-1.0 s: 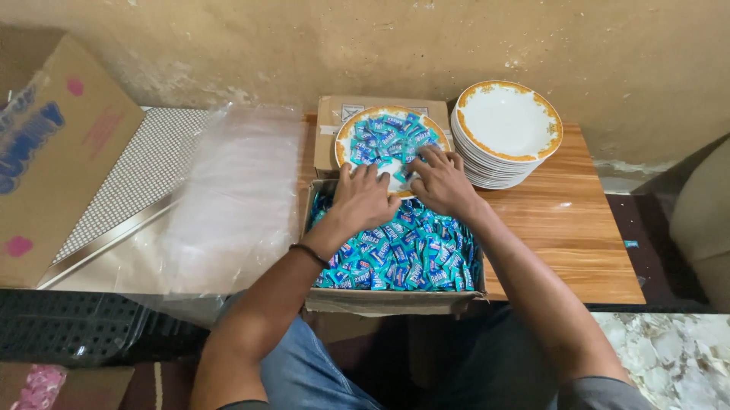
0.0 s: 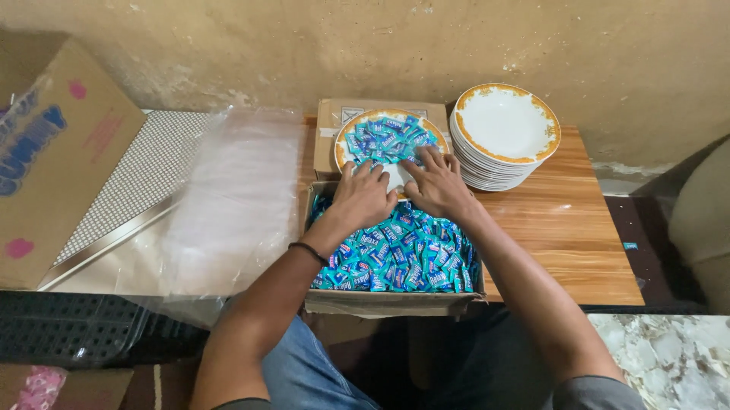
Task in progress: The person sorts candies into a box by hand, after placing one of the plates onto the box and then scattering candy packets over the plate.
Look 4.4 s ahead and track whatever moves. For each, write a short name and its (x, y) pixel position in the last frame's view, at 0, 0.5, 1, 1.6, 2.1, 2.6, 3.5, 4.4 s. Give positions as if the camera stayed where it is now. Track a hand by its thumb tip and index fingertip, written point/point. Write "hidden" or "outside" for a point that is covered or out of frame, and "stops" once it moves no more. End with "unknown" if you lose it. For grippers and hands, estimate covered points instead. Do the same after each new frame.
bunch of blue candy packets: hidden hidden hidden hidden (442, 199) (441, 202) (411, 175) (396, 164)
bunch of blue candy packets: hidden hidden hidden hidden (354, 209) (347, 195) (330, 189) (332, 189)
left hand: (393, 190)/(383, 177) (372, 184)/(368, 169) (339, 211)/(328, 208) (356, 229)/(341, 219) (356, 218)/(348, 214) (344, 208)/(341, 202) (333, 197)/(334, 198) (332, 196)/(334, 195)
right hand: (413, 184)/(406, 167) (431, 178)/(422, 171) (446, 204)/(446, 191) (430, 212)/(444, 210) (441, 205)/(439, 202) (442, 211)/(437, 210) (425, 181)/(420, 173) (400, 187)/(394, 170)

